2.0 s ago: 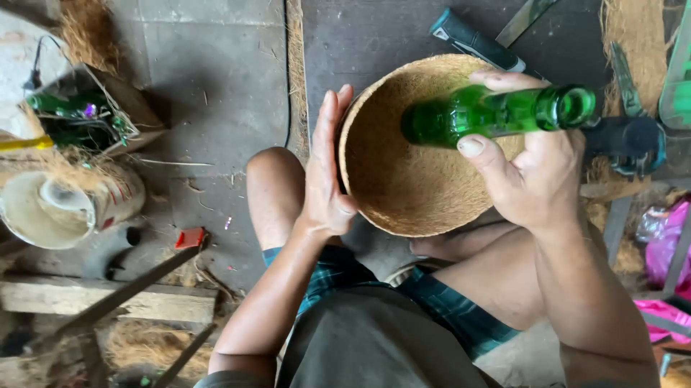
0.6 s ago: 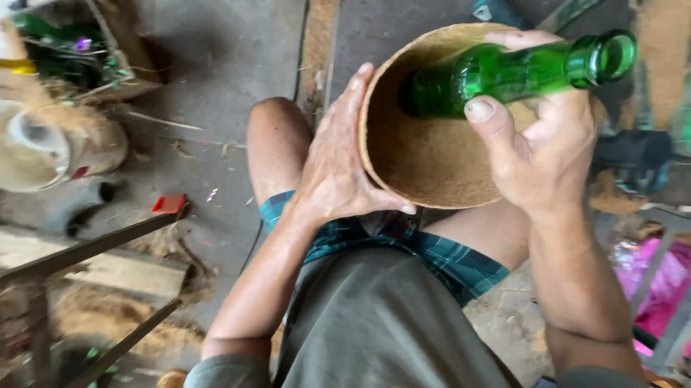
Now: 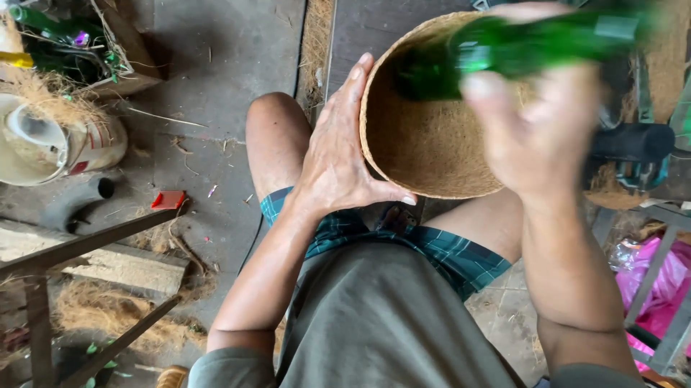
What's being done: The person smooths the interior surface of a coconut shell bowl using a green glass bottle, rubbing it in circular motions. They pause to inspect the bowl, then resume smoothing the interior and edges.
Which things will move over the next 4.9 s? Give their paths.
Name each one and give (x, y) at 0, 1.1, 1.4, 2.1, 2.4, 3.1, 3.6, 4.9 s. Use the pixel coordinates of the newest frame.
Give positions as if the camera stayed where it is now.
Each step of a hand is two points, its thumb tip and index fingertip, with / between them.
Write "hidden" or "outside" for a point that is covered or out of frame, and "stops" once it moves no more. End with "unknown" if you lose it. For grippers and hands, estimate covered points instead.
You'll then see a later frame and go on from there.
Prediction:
brown coconut fibre bowl: (453, 106) (461, 106) (463, 106) (455, 108) (452, 106) (459, 108) (474, 145) (442, 122)
green glass bottle: (507, 50) (484, 124) (524, 83) (557, 69) (532, 65) (573, 89) (568, 105) hidden
left hand: (418, 205)/(361, 66) (417, 204)/(360, 68) (423, 205)/(368, 66) (414, 206)/(358, 71) (415, 204)/(354, 72) (415, 205)/(357, 72) (439, 261)/(367, 154) (348, 165)/(333, 78)
right hand: (481, 76)/(507, 23) (445, 154)/(477, 81) (500, 110)/(537, 59) (542, 93)/(580, 46) (510, 77)/(551, 63) (604, 104)/(606, 161) (559, 118)/(590, 77) unknown

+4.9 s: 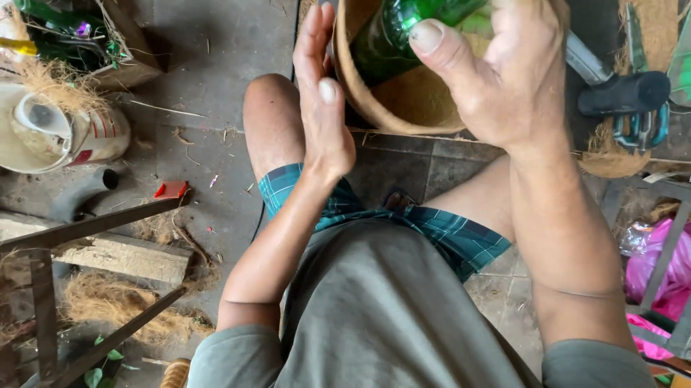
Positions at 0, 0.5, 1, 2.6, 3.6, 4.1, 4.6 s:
brown coconut fibre bowl: (421, 48) (428, 53) (426, 47) (435, 50) (430, 67) (432, 68) (441, 72)
green glass bottle: hidden hidden hidden outside outside (487, 8) (448, 24)
left hand: (329, 93)/(314, 17) (335, 49)/outside (335, 54)/outside (330, 47)/outside (312, 32)/outside (311, 38)/outside (306, 73)/(329, 6)

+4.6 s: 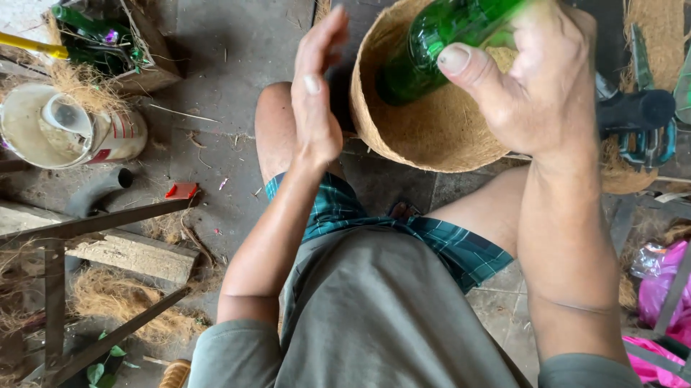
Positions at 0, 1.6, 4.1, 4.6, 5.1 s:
brown coconut fibre bowl: (441, 82) (451, 77) (441, 74) (449, 72) (453, 67)
green glass bottle: (448, 37) (464, 31) hidden hidden (540, 66)
left hand: (312, 79)/(337, 18) (342, 121)/(362, 53) (344, 25)/outside (344, 29)/outside (371, 127)/(351, 34)
right hand: (448, 51)/(485, 26) (465, 46)/(491, 33) unknown

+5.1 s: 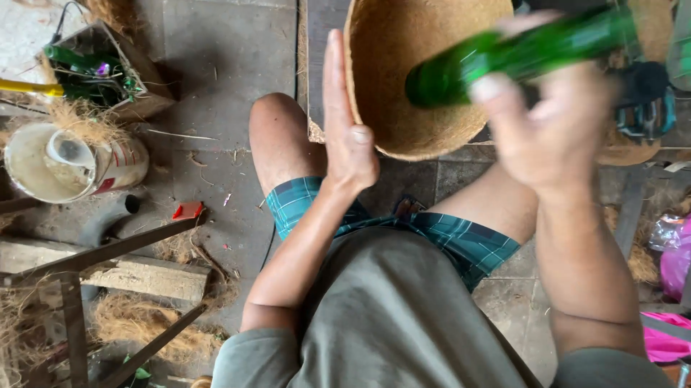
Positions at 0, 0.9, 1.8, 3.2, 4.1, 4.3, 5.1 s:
brown coconut fibre bowl: (428, 67) (429, 56) (443, 58) (415, 48) (411, 33) stops
green glass bottle: (507, 59) (602, 56) (601, 67) stops
left hand: (353, 135)/(324, 45) (391, 155)/(327, 50) (402, 150)/(399, 142) (343, 127)/(301, 52) (295, 33)/(334, 17) (298, 27)/(340, 17) (290, 30)/(340, 9)
right hand: (494, 73)/(515, 24) (641, 48)/(662, 32) (566, 137)/(572, 137) (462, 134)/(501, 56) (518, 85)/(493, 32) (518, 83)/(496, 31) (505, 78)/(496, 33)

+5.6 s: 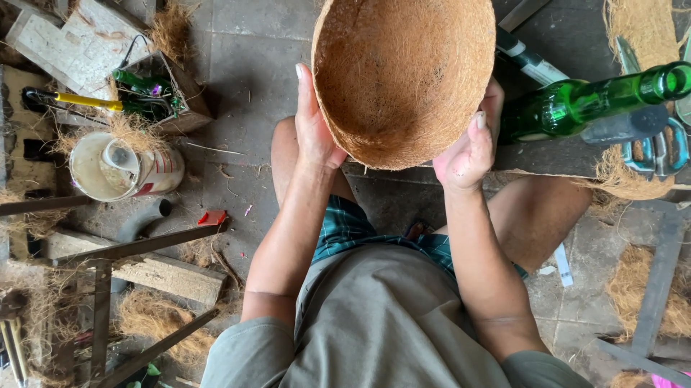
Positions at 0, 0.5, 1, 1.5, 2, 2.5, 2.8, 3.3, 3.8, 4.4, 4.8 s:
brown coconut fibre bowl: (404, 71) (394, 69) (395, 67) (397, 68) (408, 86) (402, 120) (383, 119) (390, 69) stops
left hand: (300, 69)/(351, 47) (298, 72)/(334, 52) (295, 73)/(339, 49) (297, 74)/(340, 50) (301, 116)/(343, 81) (292, 155)/(284, 91) (273, 113)/(291, 54) (286, 23)/(296, 0) (378, 172)/(302, 66) (374, 162)/(312, 79) (376, 158)/(315, 79)
right hand: (481, 119)/(478, 76) (488, 120)/(470, 73) (476, 121)/(464, 79) (487, 122)/(464, 73) (465, 83)/(454, 41) (477, 112)/(432, 76) (491, 104)/(421, 76) (493, 70)/(466, 33) (486, 97)/(465, 47) (487, 96)/(470, 51) (486, 95)/(471, 48)

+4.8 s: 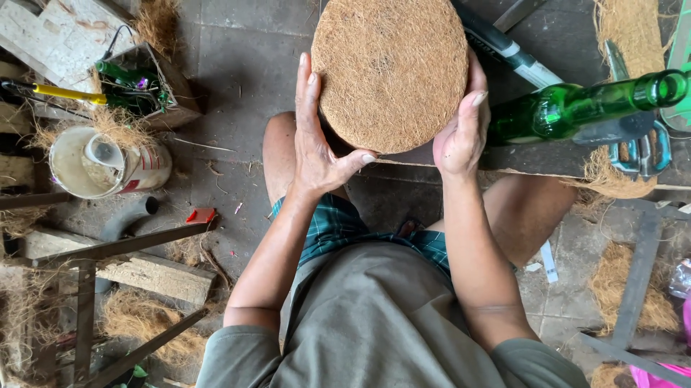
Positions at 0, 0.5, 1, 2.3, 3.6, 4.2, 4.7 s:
brown coconut fibre bowl: (390, 71) (397, 68) (399, 58) (387, 29) (376, 71) (374, 61) (398, 43)
green glass bottle: (570, 109) (570, 109) (570, 109) (570, 109) (570, 109) (549, 101) (503, 35)
left hand: (374, 158)/(313, 76) (379, 168)/(308, 80) (371, 170)/(302, 101) (347, 134)/(298, 108) (390, 163)/(301, 104) (391, 128)/(305, 93) (399, 120)/(335, 66)
right hand: (484, 96)/(469, 49) (491, 106)/(479, 49) (487, 117)/(492, 48) (444, 109)/(474, 49) (458, 176)/(460, 170) (553, 113)/(574, 72) (504, 90)/(523, 63)

